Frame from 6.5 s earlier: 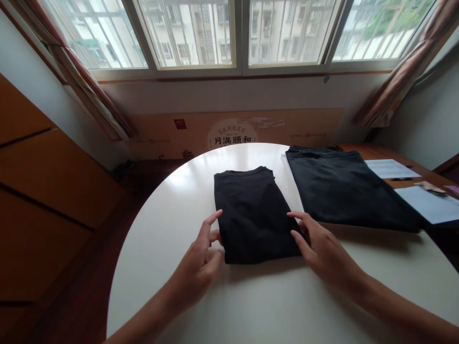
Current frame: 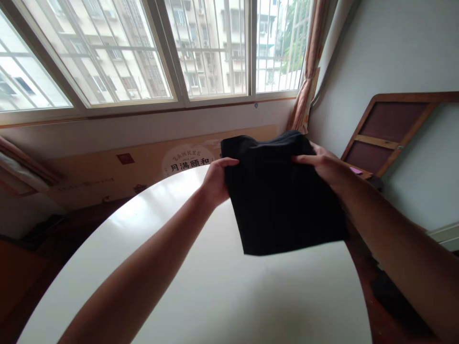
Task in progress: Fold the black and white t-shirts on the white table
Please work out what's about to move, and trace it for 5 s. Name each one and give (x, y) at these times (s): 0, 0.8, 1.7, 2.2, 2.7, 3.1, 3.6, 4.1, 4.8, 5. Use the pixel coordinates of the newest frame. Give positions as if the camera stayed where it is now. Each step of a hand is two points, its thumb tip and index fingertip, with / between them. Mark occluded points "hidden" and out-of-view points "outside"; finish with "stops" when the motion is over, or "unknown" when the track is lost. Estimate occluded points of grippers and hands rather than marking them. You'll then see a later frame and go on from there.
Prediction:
black t-shirt with white print: (283, 196) (269, 198) stops
right hand: (287, 160)/(288, 147) (215, 254)/(207, 235) (216, 267)/(212, 259) (229, 259)/(199, 244) (217, 287)/(200, 245) (216, 291)/(200, 244) stops

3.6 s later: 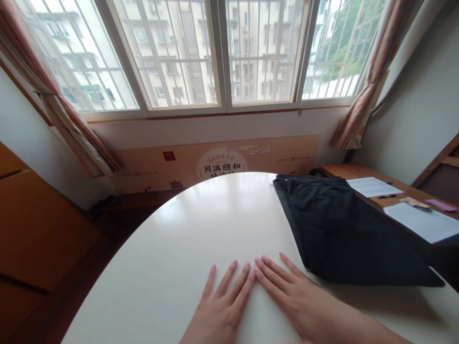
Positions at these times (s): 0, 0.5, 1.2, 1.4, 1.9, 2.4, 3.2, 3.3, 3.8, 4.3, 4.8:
black t-shirt with white print: (344, 232) (344, 232) (344, 232) (344, 232) (344, 232) (344, 232) (326, 225) (324, 224) (292, 265) (229, 286) (180, 227)
left hand: (257, 335)/(257, 273) (253, 327)/(256, 273) outside/(260, 272) outside/(260, 271) outside/(260, 273) (254, 328)/outside (260, 325)/(242, 339) (260, 327)/(242, 340) outside/(260, 325) (206, 261)/(209, 275) (142, 156)/(163, 161)

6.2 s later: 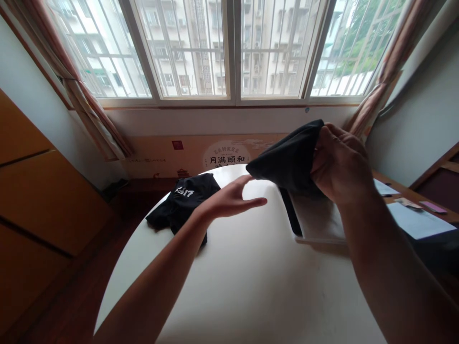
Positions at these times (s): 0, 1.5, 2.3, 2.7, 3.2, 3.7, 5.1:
dark charcoal t-shirt: (294, 162) (252, 212) (212, 203) (222, 212) (173, 193) (177, 235) (177, 235)
white t-shirt: (319, 220) (319, 220) (319, 220) (319, 220) (319, 220) (319, 208) (211, 229)
left hand: (264, 197)/(260, 178) (254, 199)/(256, 184) (200, 156)/(188, 146) (222, 176)/(220, 182) (182, 153)/(176, 157) (212, 193)/(209, 196) (232, 175)/(232, 165)
right hand: (317, 127)/(319, 140) (258, 158)/(256, 162) (248, 187)/(254, 191) (248, 177)/(246, 173) (294, 185)/(302, 185) (318, 201)/(326, 201) (247, 194)/(257, 207)

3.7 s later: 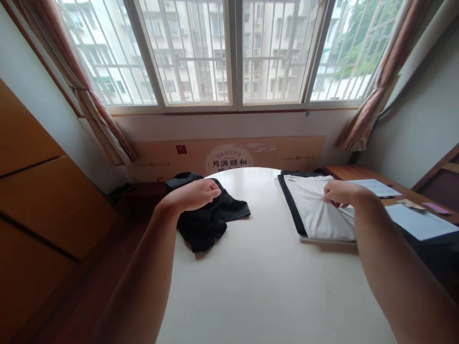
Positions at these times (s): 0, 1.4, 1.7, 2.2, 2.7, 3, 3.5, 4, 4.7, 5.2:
white t-shirt: (323, 208) (228, 223) (251, 210) (244, 206) (235, 219) (221, 209) (197, 189) (201, 209) (186, 201) (186, 201)
plain black t-shirt: (293, 208) (293, 208) (293, 208) (293, 208) (293, 208) (293, 208) (293, 208) (285, 204) (270, 195) (258, 196)
left hand: (222, 195)/(218, 198) (242, 177)/(240, 168) (251, 188)/(241, 182) (236, 164)/(241, 167) (227, 168)/(225, 177) (229, 160)/(226, 176) (194, 157)/(191, 163) (220, 185)/(215, 185) (268, 200)/(261, 196) (249, 173)/(240, 181)
right hand: (322, 203)/(329, 202) (256, 195)/(265, 207) (269, 173)/(273, 178) (258, 187)/(259, 187) (265, 181)/(256, 184) (265, 170)/(262, 170) (308, 186)/(317, 189) unknown

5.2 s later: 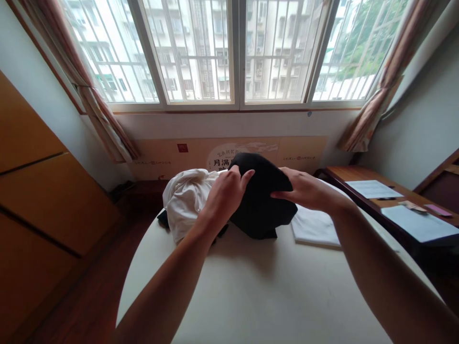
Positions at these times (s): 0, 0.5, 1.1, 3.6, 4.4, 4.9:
plain black t-shirt: (260, 196) (254, 221) (242, 226) (215, 192) (198, 186) (198, 186)
white t-shirt: (317, 225) (317, 225) (317, 225) (313, 209) (291, 205) (270, 202)
left hand: (251, 173)/(242, 181) (240, 168)/(230, 182) (243, 164)/(241, 173) (228, 171)/(208, 160) (289, 211)/(270, 179) (257, 180)/(259, 172)
right hand: (272, 192)/(271, 180) (280, 172)/(280, 178) (276, 162)/(281, 168) (312, 212)/(319, 212) unknown

